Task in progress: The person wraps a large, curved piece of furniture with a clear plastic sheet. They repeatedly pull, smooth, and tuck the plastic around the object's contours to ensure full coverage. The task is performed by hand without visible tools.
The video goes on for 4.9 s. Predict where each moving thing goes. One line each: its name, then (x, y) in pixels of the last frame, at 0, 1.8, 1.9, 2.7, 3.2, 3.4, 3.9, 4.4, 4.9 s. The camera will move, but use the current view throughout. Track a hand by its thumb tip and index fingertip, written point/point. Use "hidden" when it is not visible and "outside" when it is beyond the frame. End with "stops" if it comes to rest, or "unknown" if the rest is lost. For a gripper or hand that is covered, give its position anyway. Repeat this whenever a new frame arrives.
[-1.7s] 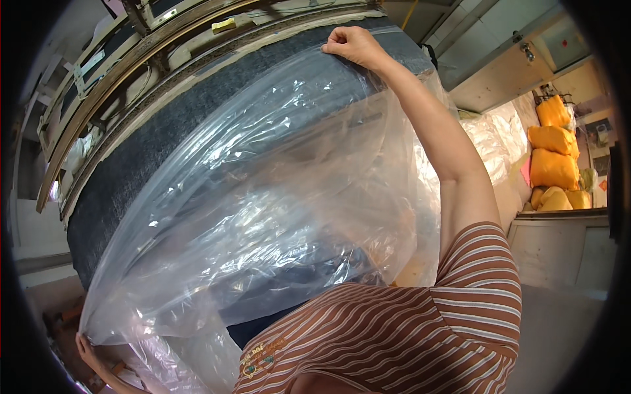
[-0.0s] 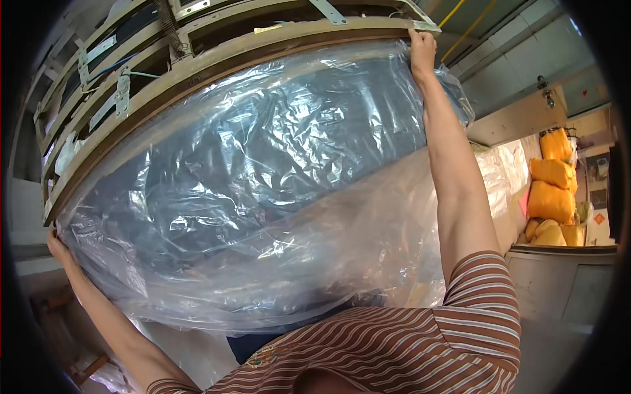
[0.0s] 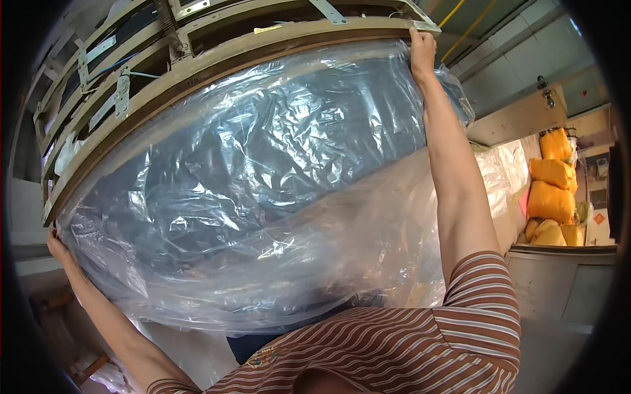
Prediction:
large clear plastic sheet: (271, 187) (343, 201) (345, 210) (236, 241) (204, 281) (213, 270) (202, 282) (239, 266) (279, 223)
left hand: (50, 228)/(56, 223) (79, 322)/(82, 323) (82, 321)/(84, 322) (73, 229)/(73, 226) (71, 230)/(73, 229) (71, 229)/(73, 227) (71, 228)/(73, 227) (73, 224)/(73, 221) (70, 246)/(71, 243)
right hand: (409, 28)/(414, 35) (465, 79)/(464, 70) (448, 92)/(450, 79) (364, 31)/(362, 25) (104, 261)/(108, 246) (79, 236)/(89, 236) (86, 238)/(95, 237) (419, 131)/(402, 118) (440, 110)/(442, 103)

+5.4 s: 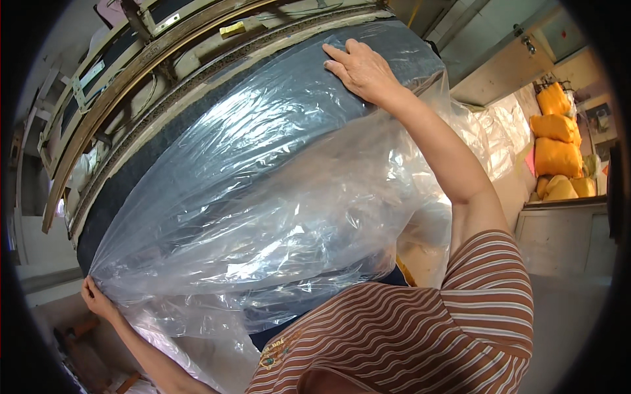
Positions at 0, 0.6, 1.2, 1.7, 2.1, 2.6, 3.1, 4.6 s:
large clear plastic sheet: (271, 187) (271, 199) (247, 193) (256, 171) (255, 169) (251, 175) (263, 204) (344, 192)
left hand: (88, 277)/(87, 277) (98, 351)/(98, 348) (66, 285)/(64, 279) (73, 213)/(74, 213) (69, 234)/(72, 231) (50, 269)/(51, 263) (108, 368)/(102, 367) (72, 256)/(73, 252)
right hand: (331, 65)/(330, 49) (318, 48)/(318, 36) outside (343, 11)/(348, 11) (353, 1)/(363, 5) (353, 21)/(349, 28) (294, 84)/(289, 79) (480, 89)/(472, 73)

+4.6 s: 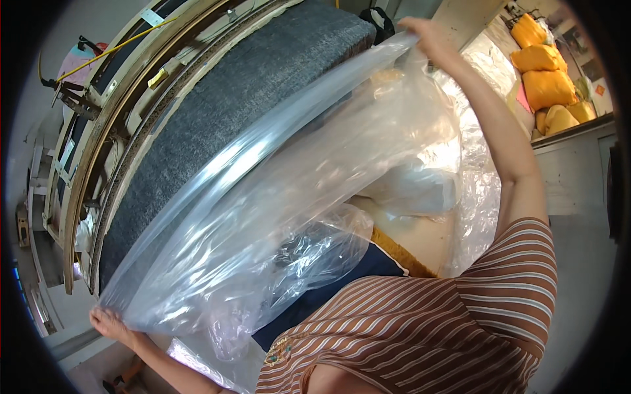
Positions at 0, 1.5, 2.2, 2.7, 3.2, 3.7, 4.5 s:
large clear plastic sheet: (281, 197) (191, 258) (177, 304) (172, 307) (204, 273) (239, 194) (254, 211)
left hand: (96, 309)/(96, 305) (99, 306)/(99, 304) (93, 307)/(94, 303) (94, 305)/(94, 301) (97, 305)/(95, 303) (113, 329)/(110, 330) (137, 385)/(139, 386)
right hand: (417, 37)/(401, 23) (153, 110)/(158, 110) (108, 331)/(111, 327) (99, 327)/(109, 330) (367, 243)/(379, 237) outside (244, 112)/(233, 96)

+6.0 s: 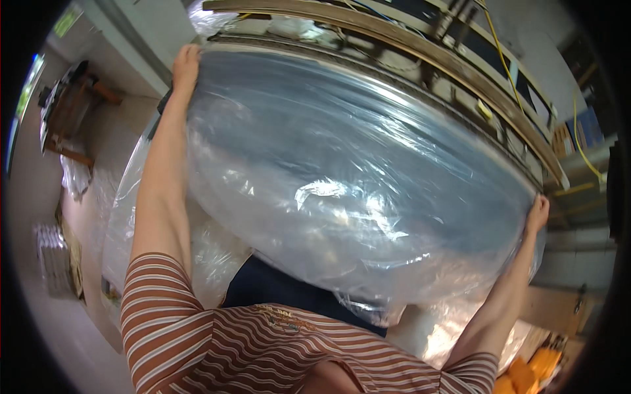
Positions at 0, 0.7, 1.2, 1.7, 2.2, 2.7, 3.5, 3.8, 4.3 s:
large clear plastic sheet: (345, 177) (350, 163) (363, 175) (397, 197) (434, 220) (393, 213) (393, 210) (375, 184) (382, 176)
left hand: (195, 48)/(199, 49) (215, 33)/(210, 37) (209, 34)/(208, 40) (144, 41)/(145, 32) (324, 108)/(321, 108) (169, 135)/(167, 136) (133, 131)/(139, 125) (210, 53)/(211, 53) (239, 35)/(231, 39)
right hand: (539, 194)/(539, 197) (547, 187)/(548, 194) (552, 192)/(549, 189) (510, 219)/(523, 211) (520, 208)/(530, 196) (484, 208)/(499, 188) (532, 156)/(530, 157) (516, 158)/(515, 160) (517, 159)/(525, 165)

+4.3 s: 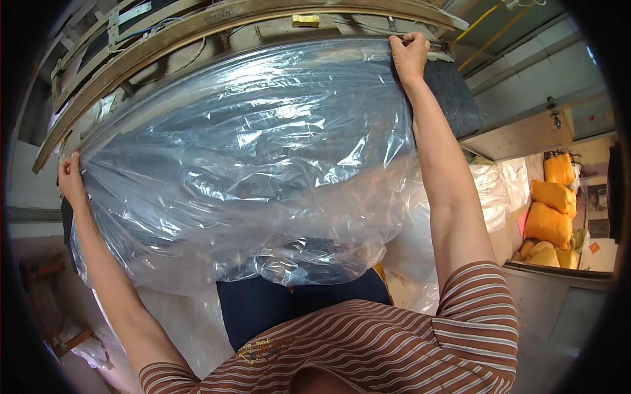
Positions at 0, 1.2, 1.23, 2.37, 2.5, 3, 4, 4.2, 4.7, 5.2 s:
large clear plastic sheet: (256, 167) (248, 169) (247, 171) (223, 209) (250, 202) (252, 207) (288, 163) (287, 174) (295, 149) (302, 142)
left hand: (76, 153)/(75, 159) (345, 247)/(360, 227) (338, 248)/(351, 231) (88, 347)/(61, 326) (236, 324)/(171, 307) (38, 189)/(45, 178) (60, 205)/(58, 204) (87, 174)/(89, 162) (179, 122)/(176, 113) (178, 117)/(175, 112)
right hand: (393, 37)/(406, 37) (402, 78)/(402, 74) (401, 77)/(402, 74) (365, 275)/(338, 257) (364, 298)/(339, 291) (454, 202)/(456, 198) (461, 74)/(468, 73) (502, 99)/(494, 95) (420, 172)/(419, 175) (454, 227)/(453, 226)

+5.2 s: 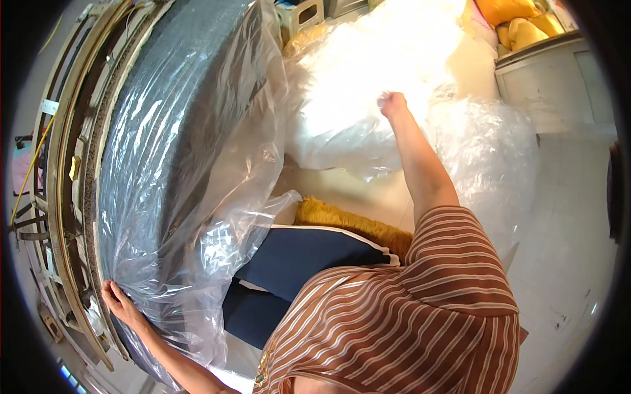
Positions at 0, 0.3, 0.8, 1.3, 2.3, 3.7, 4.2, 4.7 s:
large clear plastic sheet: (192, 177) (179, 179) (186, 229) (186, 229) (186, 229) (174, 215) (195, 189) (189, 239)
smaller clear plastic sheet: (360, 94) (367, 85) (377, 119) (255, 96) (220, 301) (205, 346) (242, 342) (242, 342)
left hand: (112, 285)/(110, 281) (105, 291)/(104, 286) (322, 174)/(329, 175) (44, 263)/(46, 252) (200, 380)/(195, 378) (133, 363)/(134, 358) (191, 377)/(191, 375) (181, 382)/(180, 384)
right hand: (390, 88)/(387, 89) (401, 66)/(399, 73) (327, 279)/(306, 268) (453, 95)/(404, 47) (179, 322)/(155, 319) (111, 211)/(101, 175) (143, 75)/(154, 42) (141, 63)/(149, 36)

